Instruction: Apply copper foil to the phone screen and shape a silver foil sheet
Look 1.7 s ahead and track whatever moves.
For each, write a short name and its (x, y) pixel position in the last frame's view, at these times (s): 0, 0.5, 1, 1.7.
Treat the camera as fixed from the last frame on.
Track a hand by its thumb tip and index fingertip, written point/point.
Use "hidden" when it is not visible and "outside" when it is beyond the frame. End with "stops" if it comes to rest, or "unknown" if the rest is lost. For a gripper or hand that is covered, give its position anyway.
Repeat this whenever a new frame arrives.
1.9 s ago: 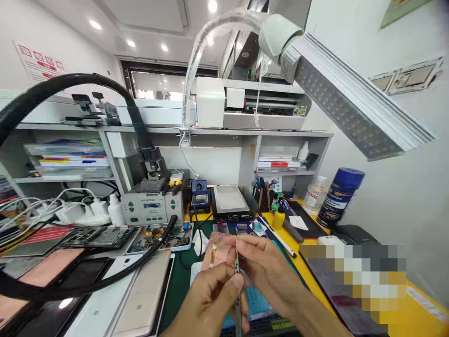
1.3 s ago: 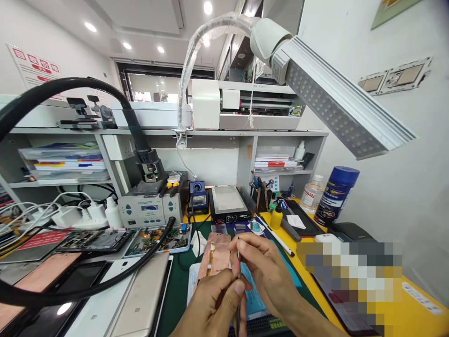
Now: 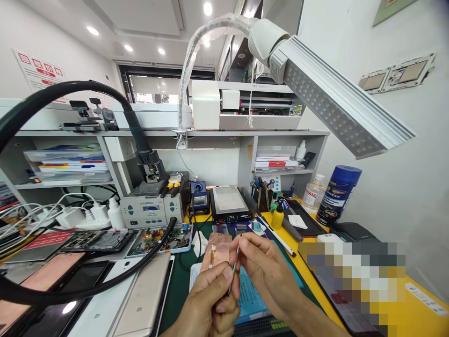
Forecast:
left hand: (233, 263)/(233, 294) (234, 259)/(238, 281) (234, 258)/(235, 283) (233, 264)/(234, 286)
right hand: (239, 237)/(230, 249) (237, 233)/(225, 238) (239, 236)/(229, 241) (238, 237)/(229, 249)

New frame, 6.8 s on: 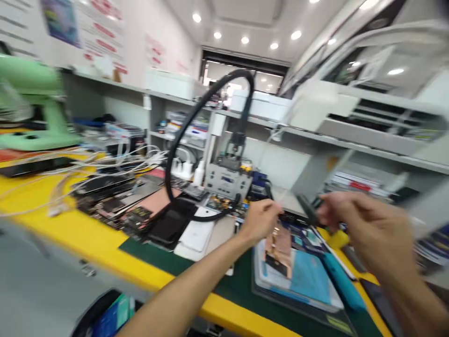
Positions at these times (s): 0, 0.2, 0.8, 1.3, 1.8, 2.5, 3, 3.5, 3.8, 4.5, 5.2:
metal tweezers: hidden (281, 213) (287, 235) (335, 224) (341, 230) (352, 240) (352, 245) (369, 241) (381, 244) (382, 239) (383, 233)
phone screen backed with copper foil: (279, 249) (279, 249) (279, 249) (281, 248) (285, 226) (302, 229) (306, 234) (317, 223) (327, 221) (322, 228) (319, 232)
left hand: (289, 205)/(289, 209) (290, 209)/(289, 223) (298, 215)/(301, 240) (284, 244)/(273, 242) (291, 223)/(274, 225) (304, 223)/(296, 232) (301, 224)/(305, 213) (297, 238)/(315, 244) (309, 252)/(329, 262) (307, 232)/(309, 218) (316, 240)/(317, 251)
right hand: (330, 202)/(320, 203) (312, 218)/(304, 202) (300, 228)/(291, 222) (313, 215)/(311, 219) (312, 213)/(304, 218) (320, 218)/(315, 225) (319, 222)/(315, 233) (332, 215)/(334, 230) (346, 214)/(344, 228) (341, 216)/(338, 228) (340, 221)/(333, 225)

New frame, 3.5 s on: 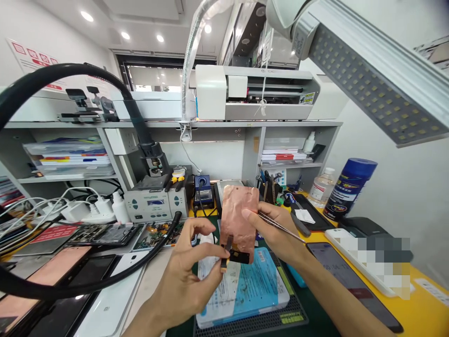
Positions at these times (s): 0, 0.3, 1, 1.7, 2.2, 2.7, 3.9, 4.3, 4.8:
metal tweezers: (279, 227) (288, 225) (287, 220) (287, 213) (284, 211) (267, 232) (284, 241) (280, 253) (278, 263)
phone screen backed with copper foil: (239, 224) (247, 216) (243, 229) (241, 234) (226, 213) (224, 210) (216, 210) (242, 237) (239, 240)
left hand: (214, 258)/(228, 260) (228, 271)/(245, 277) (218, 249)/(223, 227) (230, 253)/(236, 264) (225, 245)/(225, 242) (225, 243)/(225, 236) (220, 244)/(222, 237) (218, 251)/(231, 238) (218, 252)/(229, 240)
right hand: (245, 211)/(252, 227) (255, 204)/(260, 219) (250, 210)/(253, 223) (250, 216)/(249, 222) (254, 204)/(253, 209) (232, 227)/(234, 238) (252, 236)/(249, 244) (243, 256)/(243, 253) (243, 260)/(240, 259)

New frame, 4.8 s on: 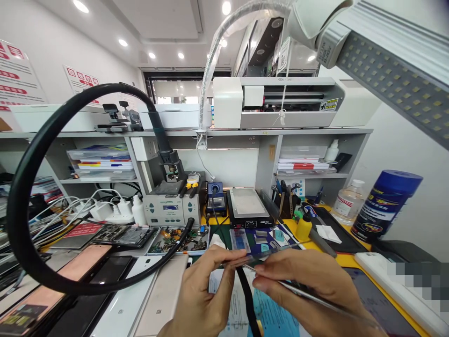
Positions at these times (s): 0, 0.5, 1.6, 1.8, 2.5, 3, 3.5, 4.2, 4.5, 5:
metal tweezers: (302, 292) (294, 298) (309, 287) (305, 287) (302, 290) (301, 284) (302, 289) (303, 296) (301, 284) (292, 250)
phone screen backed with copper foil: (254, 257) (248, 262) (256, 255) (251, 250) (233, 228) (252, 244) (248, 243) (250, 252) (243, 232) (245, 237)
left hand: (232, 268)/(244, 256) (233, 268)/(243, 261) (233, 272)/(243, 267) (234, 269)/(247, 260) (230, 251)/(248, 256) (235, 259)/(236, 284) (236, 258)/(233, 288) (240, 265)/(254, 253) (240, 261)/(254, 252) (242, 263)/(225, 221)
right hand: (260, 282)/(257, 281) (260, 286)/(260, 282) (267, 283)/(265, 280) (264, 280)/(262, 281) (263, 281)/(260, 279) (261, 273)/(257, 276) (265, 277)/(259, 281) (268, 276)/(262, 283) (264, 275)/(261, 280) (260, 246)/(260, 260)

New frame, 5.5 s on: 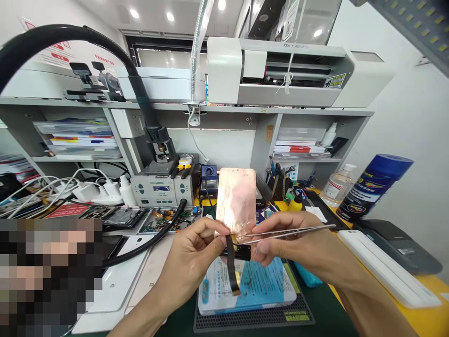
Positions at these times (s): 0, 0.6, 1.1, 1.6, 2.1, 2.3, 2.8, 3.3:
metal tweezers: (284, 233) (291, 221) (285, 220) (281, 219) (293, 232) (294, 232) (289, 233) (292, 235)
phone screen backed with copper foil: (236, 212) (233, 210) (238, 216) (237, 221) (232, 207) (236, 213) (240, 220) (242, 232)
left hand: (231, 235)/(231, 235) (229, 233)/(223, 239) (234, 239)/(235, 240) (233, 242)/(233, 243) (221, 250)/(232, 249) (219, 253)/(231, 252) (218, 248)/(235, 252) (213, 252)/(230, 250)
right hand: (255, 243)/(253, 235) (259, 219)/(256, 215) (260, 216)/(255, 213) (258, 214)/(254, 216) (265, 232)/(266, 222) (265, 237)/(268, 228) (270, 233)/(273, 227) (271, 242)/(270, 231)

